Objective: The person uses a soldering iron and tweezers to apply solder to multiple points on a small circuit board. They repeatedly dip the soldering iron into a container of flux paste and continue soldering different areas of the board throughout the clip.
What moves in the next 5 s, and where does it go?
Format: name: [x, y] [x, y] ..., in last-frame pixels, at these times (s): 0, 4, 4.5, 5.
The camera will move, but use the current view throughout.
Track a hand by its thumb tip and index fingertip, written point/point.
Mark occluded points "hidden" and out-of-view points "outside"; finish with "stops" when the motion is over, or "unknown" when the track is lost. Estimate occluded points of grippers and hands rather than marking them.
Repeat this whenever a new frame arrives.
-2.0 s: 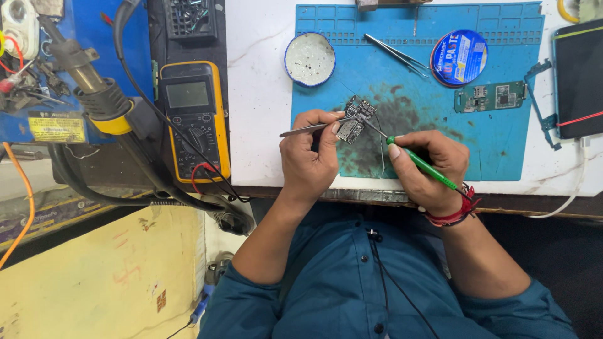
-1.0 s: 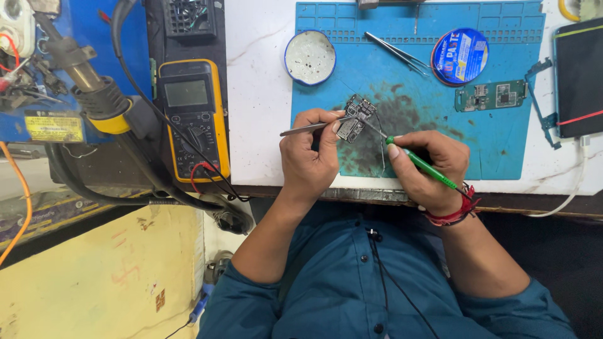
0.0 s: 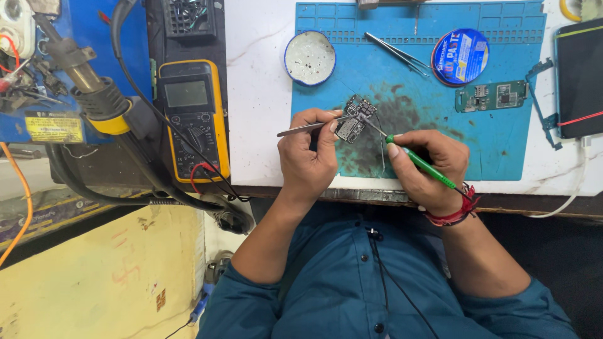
green-handled soldering iron: [408, 153] hidden hidden [536, 25]

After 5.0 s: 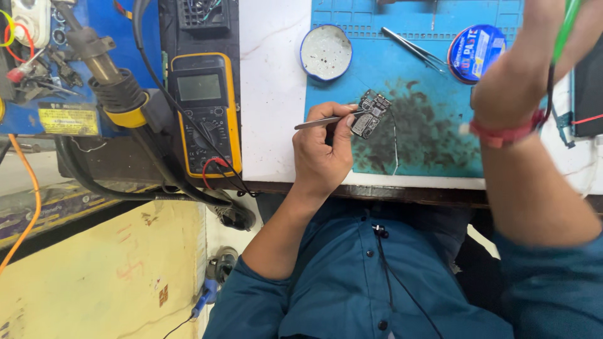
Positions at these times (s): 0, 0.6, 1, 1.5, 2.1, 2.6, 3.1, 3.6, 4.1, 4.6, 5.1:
straight metal tweezers: [331, 120] [289, 85] [291, 76] [289, 76] [318, 112] [333, 118] [338, 119] stops
green-handled soldering iron: [569, 19] [428, 127] [426, 126] [425, 127] [428, 129] [431, 128] [437, 148] [436, 150] [435, 151] [432, 152] [429, 151]
left hand: [350, 116]/[346, 109] [311, 80]/[304, 68] [309, 72]/[304, 59] [307, 70]/[303, 61] [339, 109]/[335, 103] [354, 117]/[351, 110] [357, 117]/[357, 112] stops
right hand: outside [426, 133]/[428, 113] [419, 134]/[426, 112] [416, 135]/[424, 114] [419, 134]/[427, 114] [424, 134]/[431, 114] [429, 144]/[433, 134] [425, 142]/[432, 136] [424, 143]/[429, 137] [418, 144]/[424, 140] [417, 143]/[422, 139]

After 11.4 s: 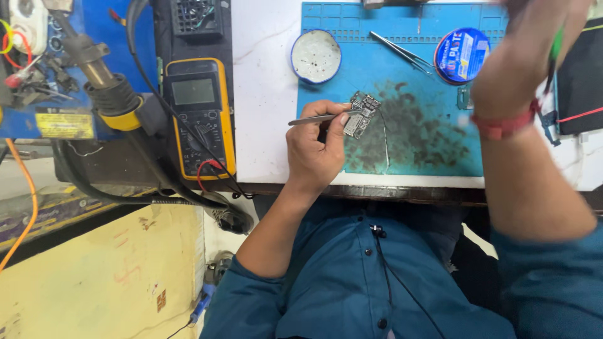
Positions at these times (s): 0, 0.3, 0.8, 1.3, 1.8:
green-handled soldering iron: hidden [436, 134] [418, 149] stops

